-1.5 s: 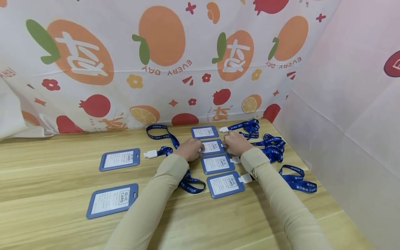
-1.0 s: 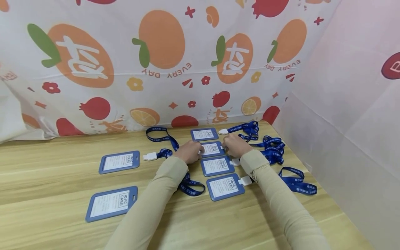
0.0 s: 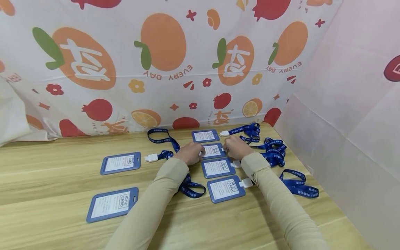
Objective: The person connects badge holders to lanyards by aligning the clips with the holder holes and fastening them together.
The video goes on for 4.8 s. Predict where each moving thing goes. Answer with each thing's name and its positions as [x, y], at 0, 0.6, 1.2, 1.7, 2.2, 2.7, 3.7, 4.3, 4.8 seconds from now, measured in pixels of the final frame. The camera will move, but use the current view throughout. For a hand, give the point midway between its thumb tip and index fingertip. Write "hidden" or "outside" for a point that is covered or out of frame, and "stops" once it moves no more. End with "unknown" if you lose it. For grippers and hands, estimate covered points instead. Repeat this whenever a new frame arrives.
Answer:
left hand: [193, 157] [194, 156] [194, 144] [192, 139] [193, 138] [194, 135] [193, 135] [192, 136] [191, 139]
right hand: [216, 150] [215, 148] [214, 137] [216, 135] [214, 132] [214, 132] [216, 134] [213, 134] [216, 137]

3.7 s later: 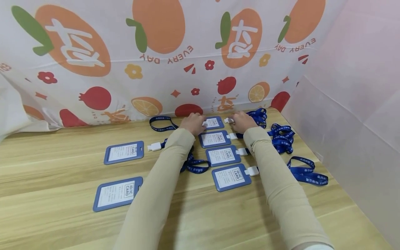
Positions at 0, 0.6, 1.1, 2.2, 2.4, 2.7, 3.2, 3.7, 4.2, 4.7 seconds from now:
left hand: [196, 124] [195, 125] [194, 128] [194, 131] stops

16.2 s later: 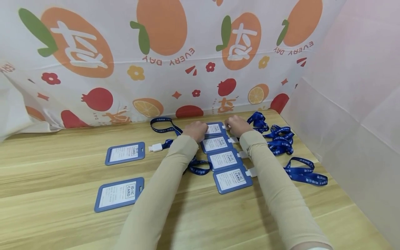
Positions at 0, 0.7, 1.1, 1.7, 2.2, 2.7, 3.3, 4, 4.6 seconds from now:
left hand: [195, 132] [190, 126] [186, 127] [177, 128] [167, 133] [162, 138] [153, 146] [141, 155] [137, 162]
right hand: [218, 128] [213, 124] [211, 126] [210, 127] [208, 127] [208, 129] [206, 134] [203, 136] [200, 140]

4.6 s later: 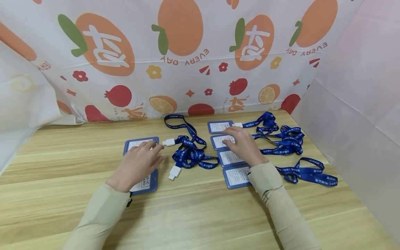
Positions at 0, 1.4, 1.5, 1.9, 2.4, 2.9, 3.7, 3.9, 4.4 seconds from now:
blue lanyard with white clip: [191, 158] [191, 158] [191, 158] [191, 158] [178, 161] [176, 160] [184, 156] stops
left hand: [153, 154] [139, 172] [140, 174] [140, 179] [137, 185] [140, 185] stops
right hand: [211, 137] [193, 147] [190, 150] [178, 161] [166, 168] [161, 173] [154, 175] [155, 176] [158, 175]

